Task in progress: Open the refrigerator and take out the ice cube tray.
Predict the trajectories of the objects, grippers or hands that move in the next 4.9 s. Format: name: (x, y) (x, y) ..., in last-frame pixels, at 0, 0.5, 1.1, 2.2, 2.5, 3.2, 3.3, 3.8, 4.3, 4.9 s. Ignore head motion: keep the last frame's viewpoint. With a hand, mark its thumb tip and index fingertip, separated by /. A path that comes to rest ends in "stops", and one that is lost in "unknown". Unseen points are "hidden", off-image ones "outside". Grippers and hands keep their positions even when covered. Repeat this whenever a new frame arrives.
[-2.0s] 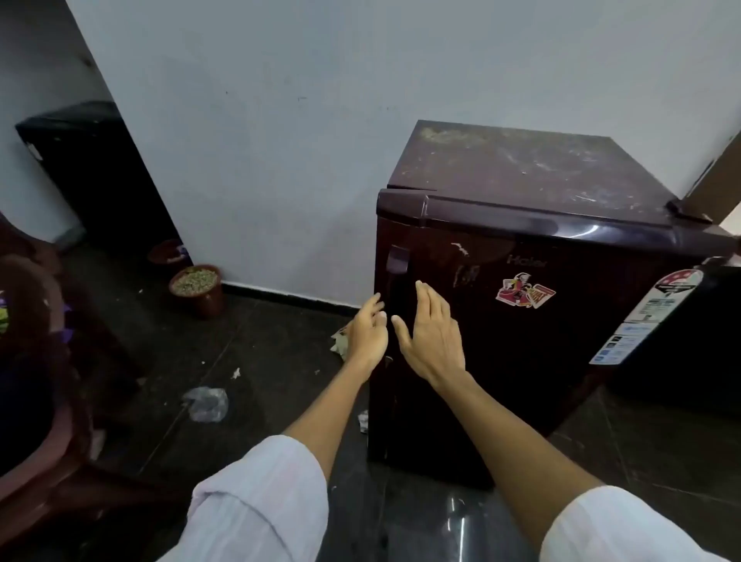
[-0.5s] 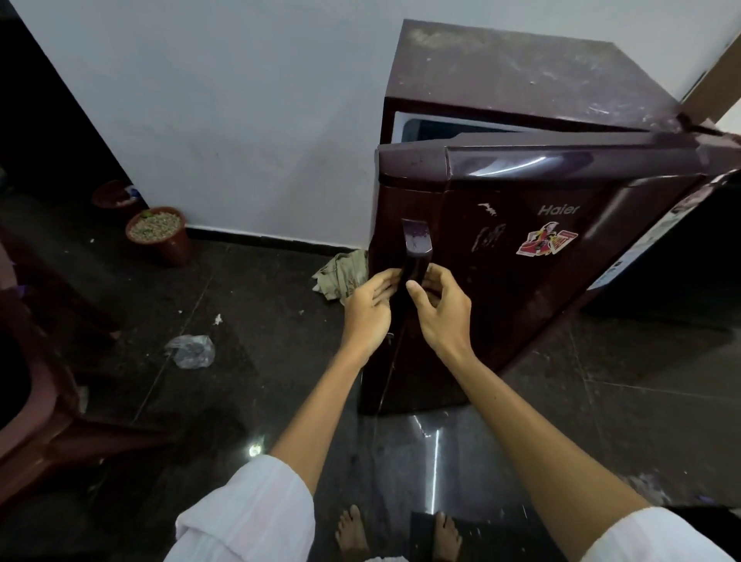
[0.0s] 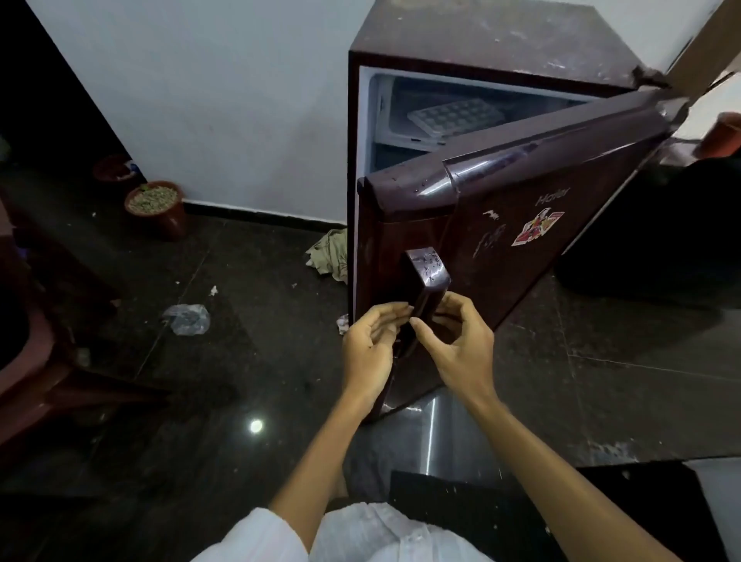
maroon refrigerator door: (498, 226) (516, 259) (562, 292) (616, 305) (623, 307) (660, 316) stops
left hand: (394, 326)/(407, 306) (495, 438)/(514, 414) (566, 477)/(603, 452) outside outside (577, 407)/(567, 365) (548, 381)/(535, 342) (455, 257)/(447, 226) (452, 171)/(443, 146) (433, 128)/(423, 117)
right hand: (413, 320)/(433, 296) (537, 418)/(560, 388) (635, 504)/(679, 494) outside outside (573, 417)/(594, 382) (542, 390)/(566, 357) (475, 258)/(504, 229) (473, 172)/(497, 146) (476, 117)/(488, 101)

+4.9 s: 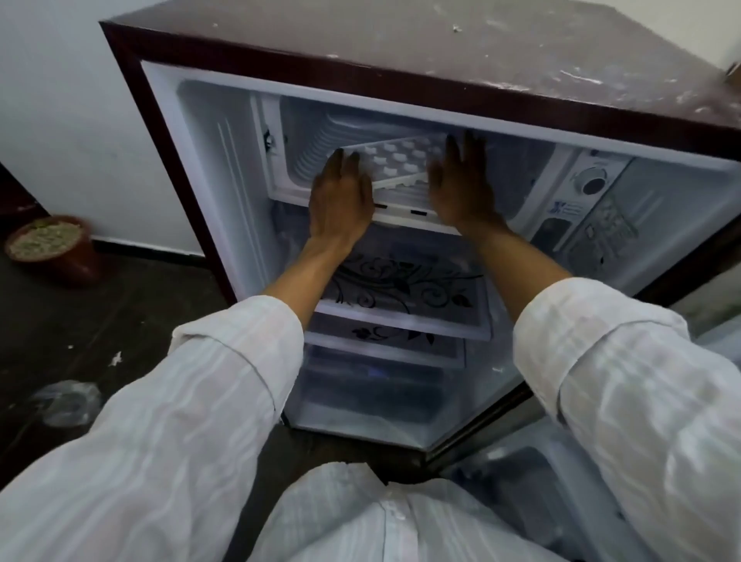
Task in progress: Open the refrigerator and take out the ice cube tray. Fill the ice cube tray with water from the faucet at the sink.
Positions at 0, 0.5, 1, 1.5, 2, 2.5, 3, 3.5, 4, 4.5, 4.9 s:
white ice cube tray: (396, 161) (391, 158) (384, 182) (368, 258) (376, 378) outside outside hidden hidden hidden hidden
left hand: (361, 179)/(348, 160) (359, 172)/(351, 162) (323, 202)/(313, 169) (275, 265)/(269, 241) (278, 342)/(279, 325) (396, 551)/(408, 528) outside unknown

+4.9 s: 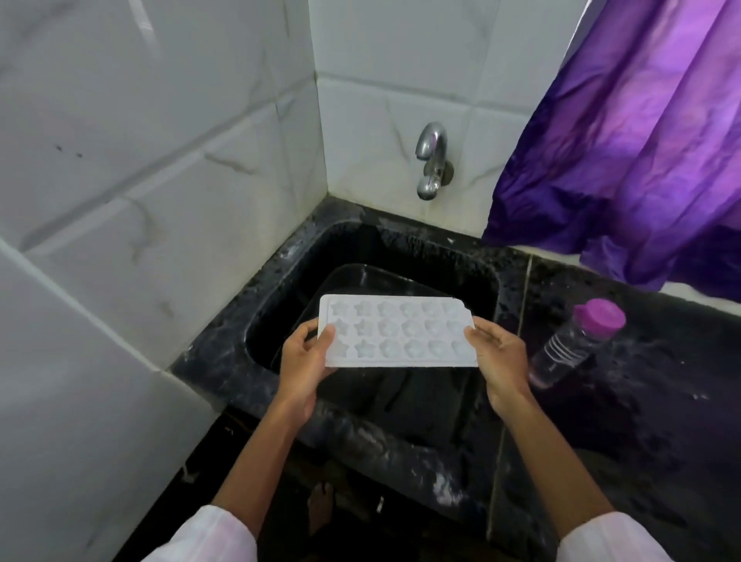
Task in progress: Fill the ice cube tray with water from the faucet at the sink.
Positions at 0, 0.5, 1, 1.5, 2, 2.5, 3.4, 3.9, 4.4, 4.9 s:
white ice cube tray: (397, 331) (351, 245) (354, 222) (361, 230) (363, 232) (367, 234) (369, 235) (366, 230) stops
left hand: (331, 327)/(333, 322) (300, 247)/(306, 244) (301, 220)/(307, 218) (307, 227)/(312, 224) (307, 228)/(312, 225) (315, 228)/(319, 225) stops
right hand: (466, 329)/(469, 320) (431, 205)/(431, 212) (417, 170)/(432, 183) (415, 173)/(432, 191) (414, 171)/(433, 186) (411, 214)/(408, 220) (412, 207)/(416, 217) (409, 209)/(414, 207) (399, 214)/(413, 208) (397, 214)/(410, 209)

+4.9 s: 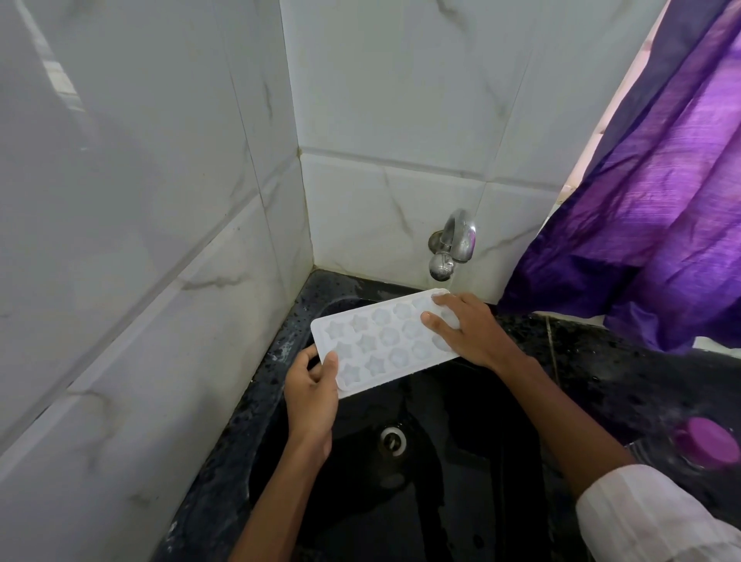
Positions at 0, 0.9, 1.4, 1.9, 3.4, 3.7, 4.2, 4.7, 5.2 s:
left hand: (332, 354)/(333, 345) (326, 364)/(328, 359) (332, 361)/(332, 356) (341, 357)/(342, 353) (346, 361)/(347, 358) (335, 360)/(335, 355) stops
right hand: (426, 316)/(433, 301) (427, 333)/(442, 312) (428, 333)/(436, 313) (433, 324)/(439, 306) (431, 315)/(438, 300) (432, 332)/(444, 308) stops

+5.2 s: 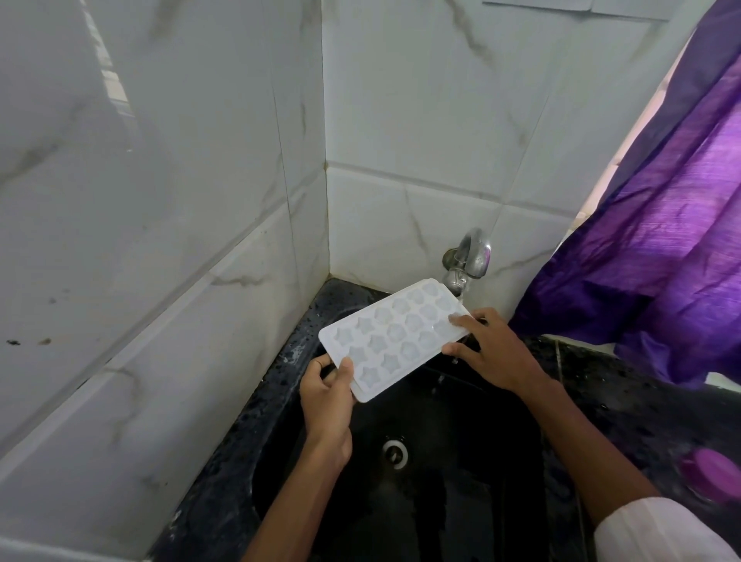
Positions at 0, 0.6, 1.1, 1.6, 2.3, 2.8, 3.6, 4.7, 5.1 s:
white ice cube tray: (395, 338) (393, 341) (393, 343) (375, 376) (391, 401) (423, 355) (426, 359) (423, 356) (422, 353)
left hand: (347, 360)/(346, 355) (346, 362)/(344, 357) (344, 366)/(344, 361) (336, 393)/(342, 381) (354, 401)/(352, 407) (372, 370)/(374, 369) (380, 371)/(381, 369) stops
right hand: (444, 345)/(452, 316) (443, 349)/(452, 320) (443, 350)/(452, 321) (433, 409)/(432, 398) (453, 396)/(458, 380) (452, 345)/(460, 323) (446, 337)/(451, 321) (447, 330)/(450, 320) (446, 327)/(447, 315)

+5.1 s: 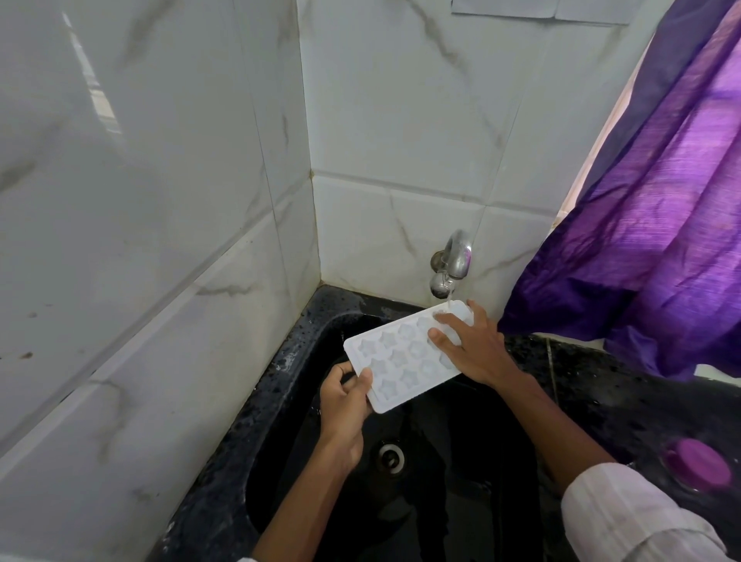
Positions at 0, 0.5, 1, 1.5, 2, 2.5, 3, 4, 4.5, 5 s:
white ice cube tray: (410, 355) (407, 350) (405, 341) (404, 342) (401, 342) (402, 343) (399, 339) (396, 331) stops
left hand: (367, 371)/(367, 368) (363, 365)/(363, 362) (360, 352)/(360, 347) (358, 355)/(359, 350) (357, 357)/(356, 351) (357, 358)/(357, 352) (356, 354)/(355, 348) (351, 347)/(349, 342) stops
right hand: (432, 329)/(434, 316) (432, 332)/(440, 318) (435, 334)/(439, 326) (433, 333)/(436, 324) (430, 334)/(434, 324) (430, 334)/(435, 323) (431, 329)/(449, 311) (428, 342)/(436, 327) stops

